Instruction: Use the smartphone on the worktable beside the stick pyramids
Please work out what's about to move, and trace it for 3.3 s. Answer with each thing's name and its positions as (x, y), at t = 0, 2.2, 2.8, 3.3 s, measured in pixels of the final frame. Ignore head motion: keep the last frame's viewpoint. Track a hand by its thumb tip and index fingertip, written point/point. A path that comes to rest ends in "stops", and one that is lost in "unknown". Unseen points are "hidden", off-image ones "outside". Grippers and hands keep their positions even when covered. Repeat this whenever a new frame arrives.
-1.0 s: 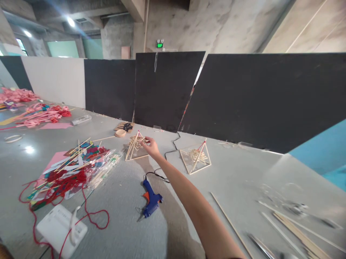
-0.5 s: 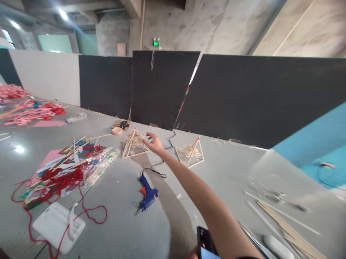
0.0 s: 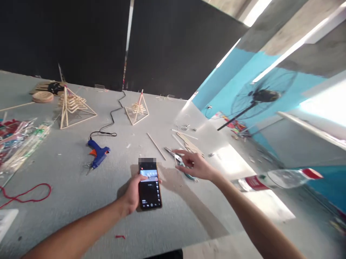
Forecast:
black smartphone: (150, 184) (144, 177) (145, 178) (146, 178)
left hand: (147, 176)/(157, 176) (140, 165)/(152, 165) (138, 160)/(152, 163) (138, 160)/(151, 164)

